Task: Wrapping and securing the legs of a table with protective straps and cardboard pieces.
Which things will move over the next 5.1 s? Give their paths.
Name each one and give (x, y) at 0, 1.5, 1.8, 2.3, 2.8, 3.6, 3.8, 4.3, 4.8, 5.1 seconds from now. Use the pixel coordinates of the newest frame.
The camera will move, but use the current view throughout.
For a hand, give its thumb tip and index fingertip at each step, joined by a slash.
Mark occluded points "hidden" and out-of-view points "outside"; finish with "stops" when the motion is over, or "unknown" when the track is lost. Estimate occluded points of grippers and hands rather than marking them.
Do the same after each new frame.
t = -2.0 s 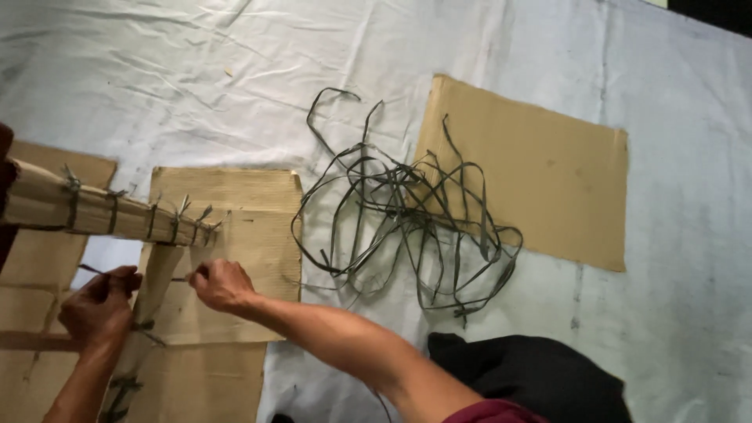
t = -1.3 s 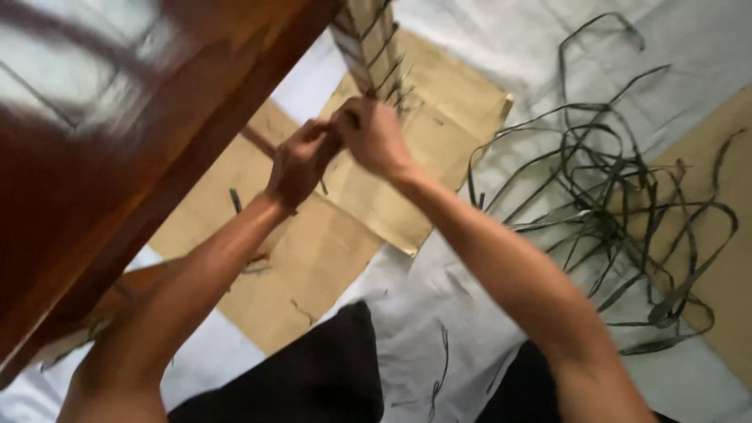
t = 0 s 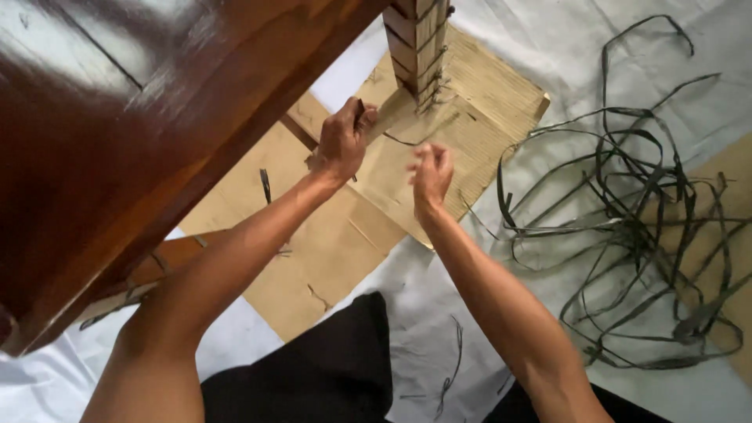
short black tie strap: (394, 137) (355, 135) (358, 146) (364, 161) (359, 147) (358, 146) (366, 151) (363, 143) (367, 153) (356, 153)
left hand: (373, 109)/(370, 110) (344, 110)/(346, 117) (354, 122)/(352, 125) (361, 125)/(361, 134) (342, 106)/(342, 114) (330, 99)/(331, 110) (351, 121)/(348, 125) (366, 164)/(360, 157) (370, 156)/(363, 145) (353, 164)/(338, 161)
right hand: (425, 143)/(426, 139) (400, 135)/(388, 142) (369, 158)/(361, 158) (362, 143)/(362, 149) (374, 160)/(367, 167) (381, 180)/(375, 176) (391, 175)/(387, 167) (372, 153)/(375, 144) (359, 159)/(360, 150) (363, 153)/(362, 147)

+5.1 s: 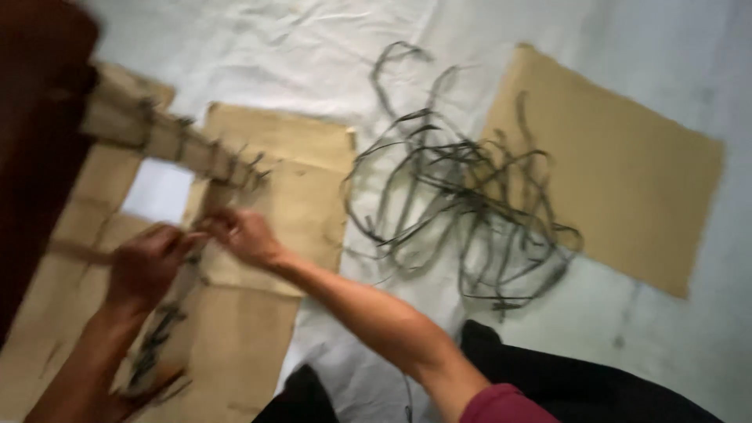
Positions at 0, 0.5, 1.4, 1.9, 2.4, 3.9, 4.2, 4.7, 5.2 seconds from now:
short black tie strap: (197, 230) (211, 230) (217, 227) (209, 223) (220, 216) (215, 209) (210, 216) (219, 211) (214, 211)
left hand: (196, 240)/(182, 245) (203, 225)/(203, 216) (215, 228)/(208, 223) (207, 224)/(204, 228) (222, 217)/(202, 222) (202, 202)/(201, 201) (203, 204)/(200, 204) (204, 216)/(206, 209) (214, 217)/(210, 212)
right hand: (204, 228)/(204, 223) (218, 219)/(219, 220) (219, 217)/(221, 216) (217, 221)/(216, 218) (234, 215)/(230, 211) (233, 221)/(234, 213) (223, 224)/(223, 217) (221, 233)/(216, 221) (231, 214)/(227, 208)

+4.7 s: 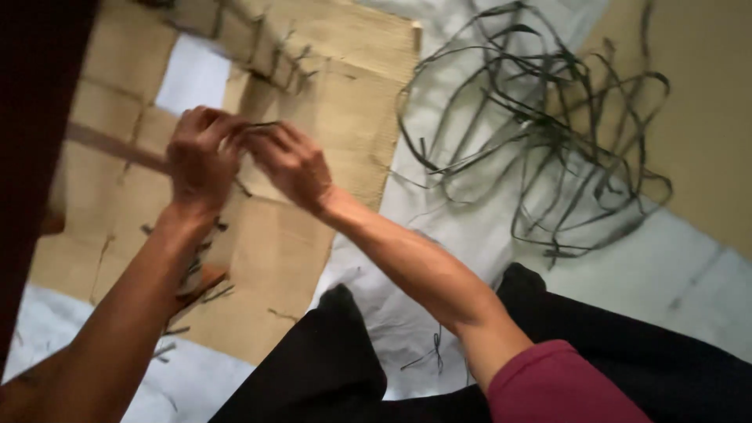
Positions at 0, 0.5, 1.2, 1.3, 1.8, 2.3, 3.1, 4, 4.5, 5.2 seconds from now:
short black tie strap: (256, 126) (250, 125) (255, 126) (255, 127) (251, 118) (244, 125) (232, 136) (232, 136) (240, 141) (250, 133)
left hand: (240, 130)/(242, 122) (250, 132)/(246, 126) (246, 134)/(242, 120) (247, 134)/(240, 119) (246, 126)/(235, 116) (253, 131)/(245, 124) (222, 131)/(214, 130) (223, 132)/(215, 130) (232, 142)/(235, 128) (246, 129)/(241, 123)
right hand: (258, 152)/(252, 138) (268, 130)/(265, 123) (257, 116)/(268, 112) (258, 116)/(271, 114) (256, 122)/(261, 118) (249, 124)/(257, 116) (245, 152)/(242, 137) (253, 151)/(254, 151) (248, 144)/(257, 151) (276, 141)/(271, 134)

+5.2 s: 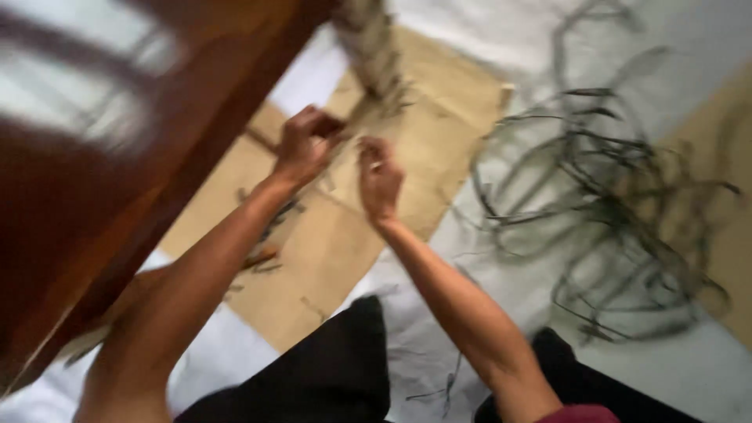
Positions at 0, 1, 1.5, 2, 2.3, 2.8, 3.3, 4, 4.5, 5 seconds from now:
short black tie strap: (344, 136) (350, 133) (345, 130) (348, 125) (350, 125) (343, 124) stops
left hand: (343, 132)/(340, 126) (352, 122)/(343, 124) (337, 116)/(345, 113) (344, 132)/(346, 123) (346, 132)/(345, 122) (342, 127)/(343, 116) (337, 123)/(333, 114) (338, 128)/(332, 126) (342, 126)/(335, 125) (344, 131)/(334, 133)
right hand: (363, 149)/(361, 142) (346, 137)/(352, 133) (354, 130)/(357, 123) (356, 122)/(359, 117) (354, 121)/(358, 116) (350, 122)/(358, 120) (347, 129)/(348, 120) (350, 124)/(349, 123) (351, 123)/(350, 121) (345, 118)/(349, 116)

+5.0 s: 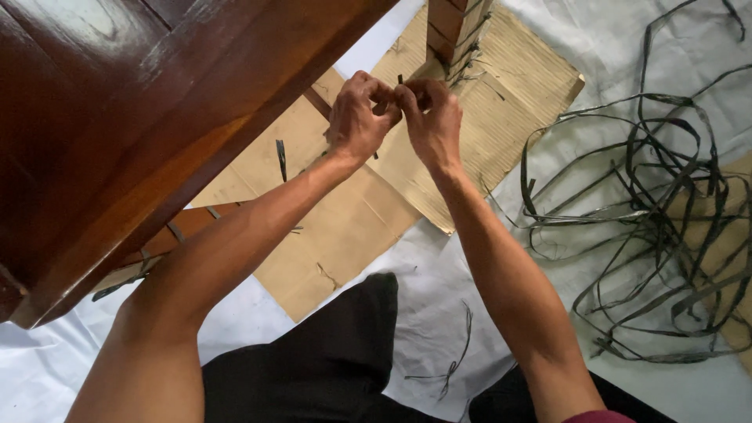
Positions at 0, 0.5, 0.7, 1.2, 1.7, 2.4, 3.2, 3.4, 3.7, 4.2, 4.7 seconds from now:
tangled bunch of black straps: (652, 214) (652, 214) (652, 214) (652, 214) (652, 214) (654, 223) (662, 219) (637, 203) (636, 217) stops
thin frayed strap scrap: (454, 365) (454, 365) (454, 365) (454, 365) (454, 365) (454, 365) (454, 365) (454, 365) (454, 365) (448, 367) (487, 299)
left hand: (397, 102)/(387, 102) (394, 103)/(384, 103) (393, 103)/(383, 103) (394, 114)/(390, 93) (451, 138)/(462, 117) (446, 139)/(458, 120) (440, 138)/(452, 120) (442, 139)/(453, 122) (446, 193)/(456, 189) (418, 341)/(423, 338) (494, 216)/(517, 196)
right hand: (403, 87)/(406, 86) (412, 86)/(413, 93) (417, 86)/(416, 94) (522, 127)/(524, 122) (586, 239)/(576, 207) (741, 223)/(748, 213) (738, 215)/(741, 220) (722, 212)/(732, 223) (733, 242)/(740, 233) (662, 297)/(678, 301) (723, 219)/(732, 218)

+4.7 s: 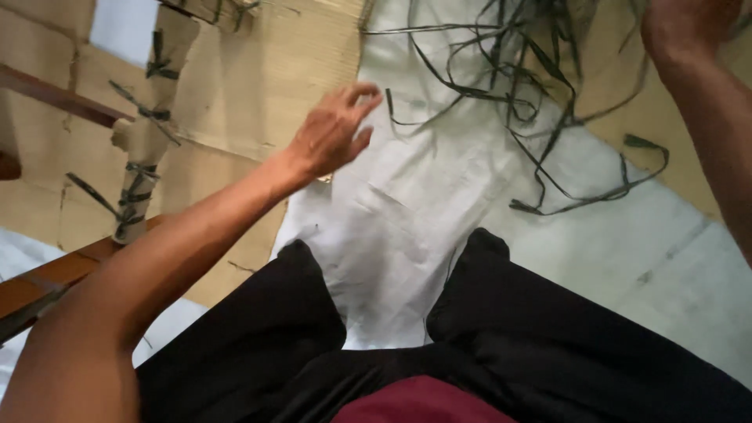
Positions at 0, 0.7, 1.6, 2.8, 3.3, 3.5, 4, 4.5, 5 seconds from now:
tangled bunch of black straps: (517, 65) (517, 65) (516, 10) (538, 28) stops
thin frayed strap scrap: (396, 222) (393, 80) stops
black strap length: (613, 192) (613, 192) (613, 192) (613, 192) (613, 192) (613, 192) (613, 192) (613, 192) (605, 167)
left hand: (366, 137)/(378, 105) (361, 102)/(372, 67) (355, 145)/(362, 129) (355, 144)/(362, 129) (360, 141)/(366, 127) (359, 133)/(365, 120) (356, 138)/(363, 126) (359, 133)/(365, 121) (360, 133)/(367, 121)
right hand: (635, 12)/(647, 4) (421, 95)/(424, 92) (484, 65)/(485, 62) unknown

